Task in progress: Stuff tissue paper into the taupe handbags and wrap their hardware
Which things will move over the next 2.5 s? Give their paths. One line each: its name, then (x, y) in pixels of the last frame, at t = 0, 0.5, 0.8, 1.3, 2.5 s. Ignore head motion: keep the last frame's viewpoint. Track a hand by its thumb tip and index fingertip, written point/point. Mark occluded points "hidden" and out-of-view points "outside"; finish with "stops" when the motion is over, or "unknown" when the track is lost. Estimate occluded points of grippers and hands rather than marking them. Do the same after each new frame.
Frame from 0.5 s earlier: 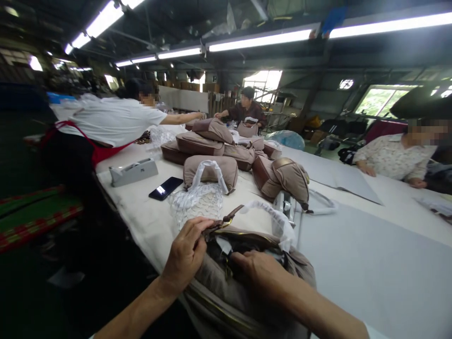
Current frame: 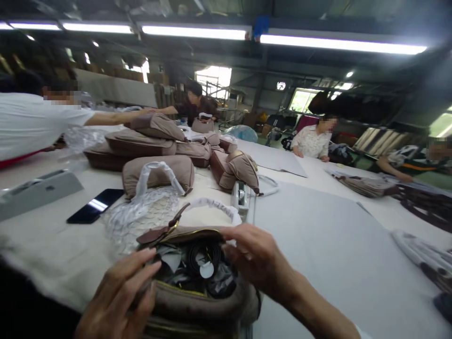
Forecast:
taupe handbag with gold zippers: (194, 282) (220, 255) stops
large white tissue paper sheet: (325, 254) (349, 279) (358, 282) (344, 267) (354, 273)
left hand: (153, 279)/(163, 264) outside (247, 309)/(254, 302) (267, 329)/(269, 309) (297, 336)/(292, 318)
right hand: (232, 249)/(225, 241) (289, 293)/(275, 274) (302, 306)/(293, 289) (290, 289)/(282, 271) (296, 322)/(291, 303)

